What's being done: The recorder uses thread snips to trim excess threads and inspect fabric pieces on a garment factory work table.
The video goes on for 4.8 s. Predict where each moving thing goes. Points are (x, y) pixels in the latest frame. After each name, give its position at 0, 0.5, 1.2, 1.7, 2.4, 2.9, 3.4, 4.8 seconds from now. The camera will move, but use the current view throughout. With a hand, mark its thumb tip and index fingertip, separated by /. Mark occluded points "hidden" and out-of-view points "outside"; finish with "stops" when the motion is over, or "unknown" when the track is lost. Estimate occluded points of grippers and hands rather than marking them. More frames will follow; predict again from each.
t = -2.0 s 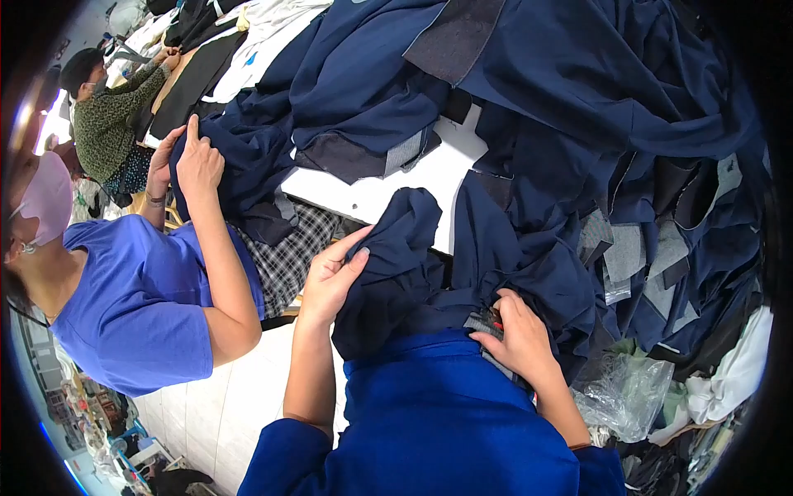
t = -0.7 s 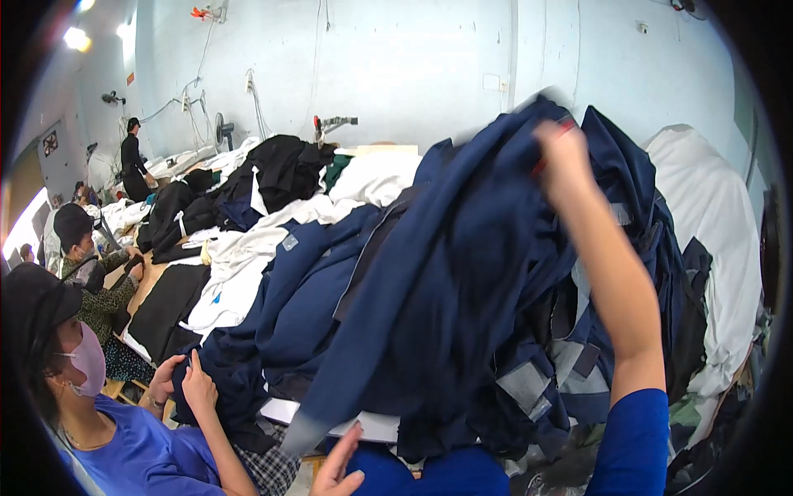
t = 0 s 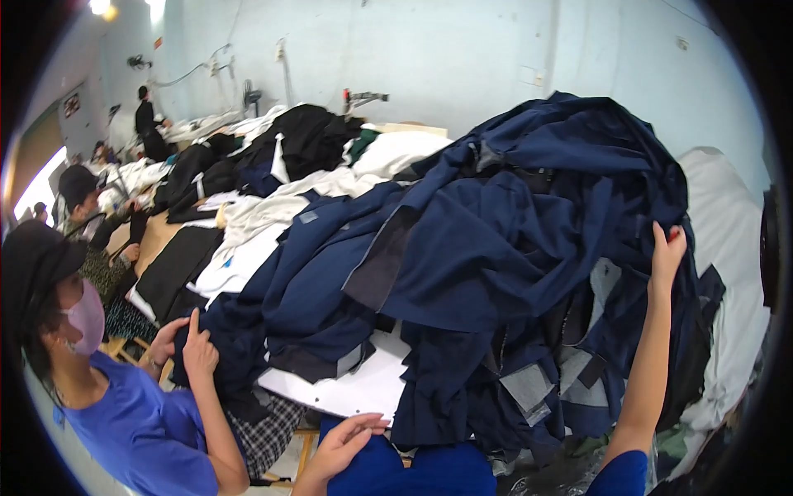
red thread snips: (673, 233) (572, 409) (442, 431) (525, 435) (475, 432) (473, 434) (471, 436) (492, 471)
navy fabric garment with grey patches: (325, 279) (316, 297) (352, 410) (387, 424) (410, 380) (412, 372) (420, 371) (395, 423)
left hand: (369, 433)/(380, 416) (305, 309)/(299, 302) (381, 432)/(394, 423) (366, 395)/(368, 386) (418, 426)/(429, 403) (415, 440)/(424, 417) (412, 435)/(424, 412) (444, 441)/(439, 437)
right hand: (658, 224)/(670, 223) (578, 390)/(583, 395) (416, 447)/(433, 440) (495, 439)/(511, 435) (469, 433)/(479, 424) (463, 447)/(474, 438) (465, 434)/(476, 425) (503, 465)/(485, 450)

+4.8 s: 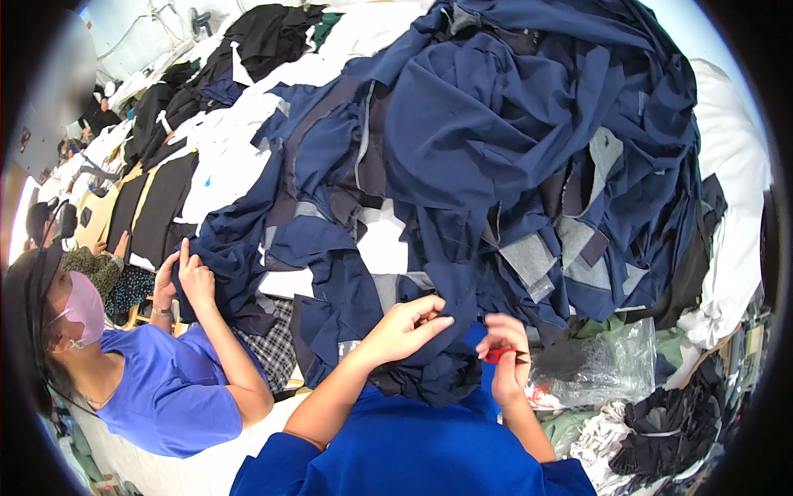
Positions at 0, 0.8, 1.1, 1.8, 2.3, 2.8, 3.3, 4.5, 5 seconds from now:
red thread snips: (498, 356) (506, 352) (510, 346) (483, 341) (482, 342) (473, 340) (473, 351) (511, 339) (500, 343)
left hand: (447, 322)/(441, 317) (473, 352)/(466, 335) (460, 344)/(450, 343) (451, 322)/(453, 313) (452, 332)/(456, 326) (446, 334)/(453, 323) (443, 342)/(455, 328) (451, 350)/(456, 344) (451, 345)/(459, 340)
right hand: (509, 349)/(490, 331) (476, 340)/(481, 330) (476, 337)/(487, 330) (469, 341)/(475, 330) (465, 345)/(473, 331) (470, 354)/(468, 329) (469, 362)/(466, 336) (485, 345)/(485, 343) (473, 353)/(473, 342)

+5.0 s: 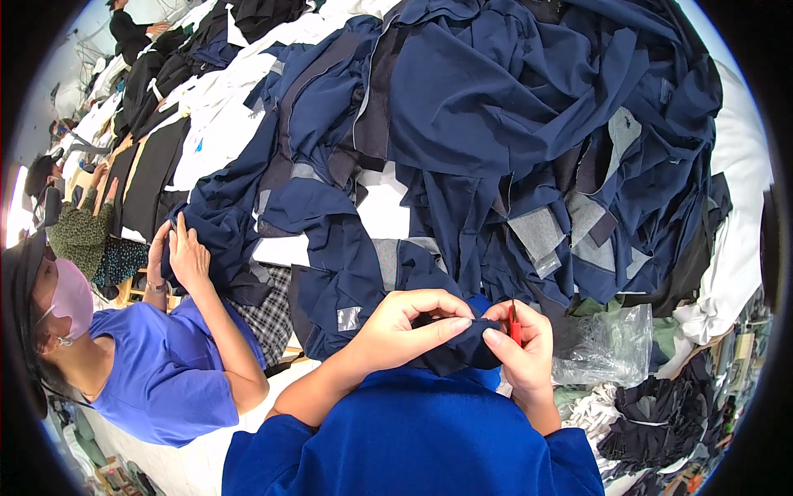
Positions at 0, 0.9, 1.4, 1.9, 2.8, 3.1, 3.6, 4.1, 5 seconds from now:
red thread snips: (513, 325) (517, 327) (516, 327) (506, 345) (499, 337) stops
right hand: (484, 333)/(484, 322) (487, 336)/(487, 325) (487, 334)/(488, 325) (488, 348)/(506, 315) (480, 339)/(496, 306) stops

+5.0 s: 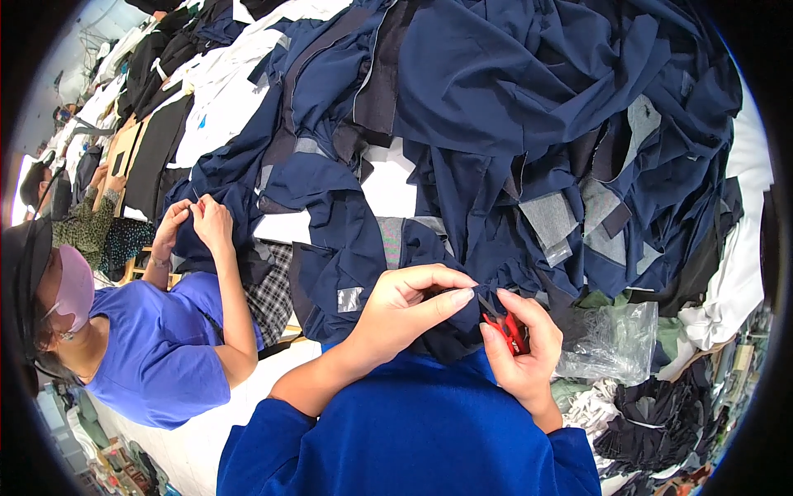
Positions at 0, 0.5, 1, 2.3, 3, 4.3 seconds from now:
red thread snips: (504, 329) (507, 337) (509, 332) (526, 298) (502, 329) (503, 338)
left hand: (462, 298)/(474, 287) (466, 298)/(474, 287) (471, 302)/(475, 292) (476, 332)/(481, 321) (465, 303)/(472, 294) (452, 312)/(464, 310)
right hand: (485, 326)/(501, 293) (488, 317)/(492, 298) (493, 322)/(503, 297) (497, 302)/(510, 276) (484, 326)/(499, 283) (481, 335)/(492, 291)

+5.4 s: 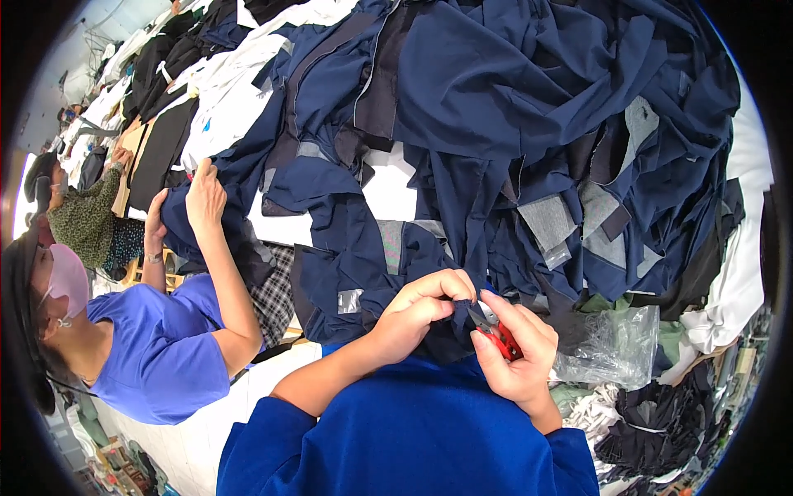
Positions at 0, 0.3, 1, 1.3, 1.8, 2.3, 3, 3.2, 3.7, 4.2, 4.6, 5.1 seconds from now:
red thread snips: (494, 334) (496, 333) (526, 298) (497, 334) (500, 335) (500, 333) (510, 342) (507, 342) (518, 327) (529, 310) (516, 306) (504, 294)
left hand: (446, 310)/(460, 313) (447, 311)/(463, 314) (455, 319)/(464, 321) (446, 309)/(458, 312) (450, 311)/(464, 314) (452, 311)/(467, 312) (456, 319)/(468, 323) (457, 317)/(468, 322) (459, 328)/(471, 331) (468, 334)/(482, 334) (466, 302)/(481, 297) (467, 298)/(481, 294)
right hand: (477, 334)/(487, 293) (477, 334)/(487, 293) (508, 311)/(521, 272) (476, 335)/(487, 295) (479, 335)/(490, 294) (481, 333)/(492, 293) (489, 337)/(501, 299) (485, 340)/(496, 302) (496, 323)/(511, 284) (497, 289)/(502, 290) (484, 295)/(485, 290) (475, 290)/(463, 266)

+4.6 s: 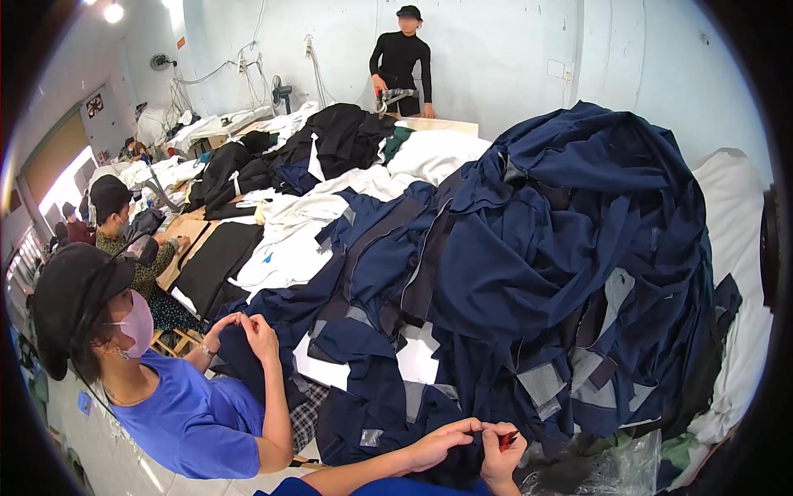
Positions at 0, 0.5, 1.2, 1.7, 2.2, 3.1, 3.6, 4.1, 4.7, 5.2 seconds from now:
red thread snips: (507, 440) (498, 433) (506, 426) (497, 436) (494, 463) (488, 441) (488, 440) (488, 439) (496, 439) (506, 439)
left hand: (468, 438)/(480, 435) (469, 434)/(480, 432) (458, 433)/(462, 427) (456, 426)/(459, 429) (465, 431)/(468, 439) (465, 424)/(467, 416) (465, 423)/(466, 417) (468, 426)/(470, 418) (469, 430)/(474, 425) (469, 430)/(475, 428)
right hand: (482, 433)/(484, 430) (476, 430)/(468, 414) (486, 422)/(471, 425) (473, 430)/(475, 426) (482, 437)/(480, 434) (473, 438)/(481, 426) (472, 438)/(481, 426) (472, 437)/(483, 427) (480, 431)/(488, 419) (489, 431)/(493, 422)

